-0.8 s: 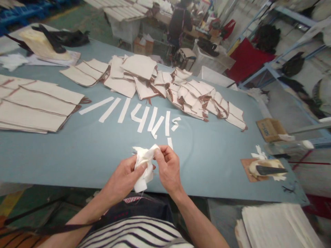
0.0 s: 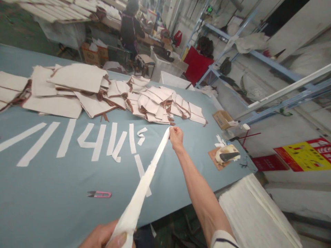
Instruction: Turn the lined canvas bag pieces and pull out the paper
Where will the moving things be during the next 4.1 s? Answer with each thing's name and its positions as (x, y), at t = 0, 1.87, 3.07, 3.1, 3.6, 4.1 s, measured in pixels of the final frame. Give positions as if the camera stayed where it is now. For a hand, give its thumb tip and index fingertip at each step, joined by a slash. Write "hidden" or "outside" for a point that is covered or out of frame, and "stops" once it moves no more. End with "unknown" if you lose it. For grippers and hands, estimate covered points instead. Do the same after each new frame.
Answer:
bunch of white paper strips: hidden (99, 213) outside outside outside outside
right hand: (169, 125)/(169, 126) (157, 143)/(158, 139) outside outside unknown

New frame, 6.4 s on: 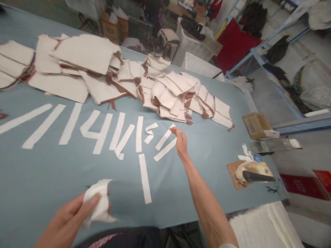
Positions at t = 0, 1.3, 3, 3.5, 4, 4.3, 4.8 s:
bunch of white paper strips: (98, 202) hidden hidden hidden (85, 246) outside hidden
white paper strip: hidden hidden (199, 170) (193, 153) (180, 163) (174, 168) (174, 168)

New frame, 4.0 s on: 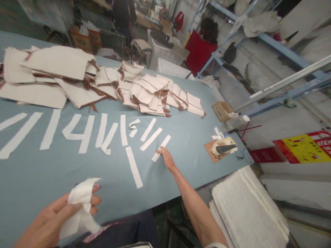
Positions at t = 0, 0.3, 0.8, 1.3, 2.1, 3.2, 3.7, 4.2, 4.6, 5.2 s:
bunch of white paper strips: (80, 208) (72, 213) outside outside outside outside outside outside outside hidden
white paper strip: hidden hidden hidden hidden hidden (119, 153) (90, 153) (56, 152) outside outside
left hand: (90, 199)/(92, 193) (71, 197)/(89, 187) outside/(17, 218) outside outside outside outside outside outside unknown
right hand: (158, 150)/(160, 147) (158, 149)/(159, 148) outside outside outside (134, 112)/(135, 126) unknown

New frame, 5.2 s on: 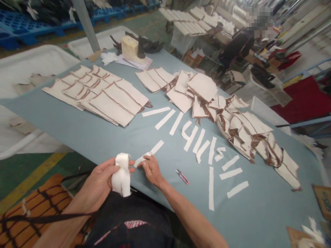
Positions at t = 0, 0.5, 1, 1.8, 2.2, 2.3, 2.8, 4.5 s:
bunch of white paper strips: (122, 175) (155, 188) (180, 204) (177, 197) (159, 182) (155, 186) (151, 199) hidden
white paper strip: (149, 154) (159, 159) stops
white paper strip: hidden hidden hidden hidden (169, 174) (171, 169) (192, 151) (173, 167)
left hand: (126, 166)/(128, 158) (154, 176)/(163, 167) (175, 191)/(185, 182) (190, 205)/(181, 188) (165, 186)/(165, 178) (161, 187)/(163, 184) (151, 203)/(149, 215) unknown
right hand: (144, 162)/(138, 165) (182, 187)/(183, 177) (184, 221)/(187, 228) (183, 192)/(180, 194) (174, 170)/(172, 174) (181, 162)/(177, 165) (210, 123)/(206, 132) (158, 168)/(158, 164)

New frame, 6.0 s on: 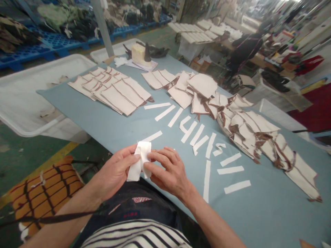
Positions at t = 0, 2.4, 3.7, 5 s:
bunch of white paper strips: (140, 161) (85, 148) (110, 131) (155, 149)
left hand: (148, 157)/(152, 150) (92, 142)/(93, 147) (111, 125)/(117, 118) (141, 143)/(140, 160)
right hand: (152, 167)/(142, 169) (127, 129)/(128, 132) (124, 137)/(122, 124) (161, 145)/(157, 152)

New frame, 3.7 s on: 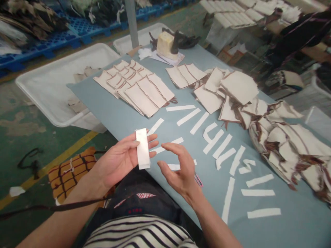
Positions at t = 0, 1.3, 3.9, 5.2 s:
bunch of white paper strips: (143, 148) (196, 182) (207, 174) (184, 153)
white paper strip: hidden hidden (209, 193) (222, 193)
left hand: (144, 143)/(149, 132) (180, 173)/(172, 185) (219, 170)/(195, 176) (176, 153)/(172, 156)
right hand: (159, 160)/(159, 147) (205, 180)/(196, 184) (201, 212)/(198, 209) (202, 190)/(198, 190)

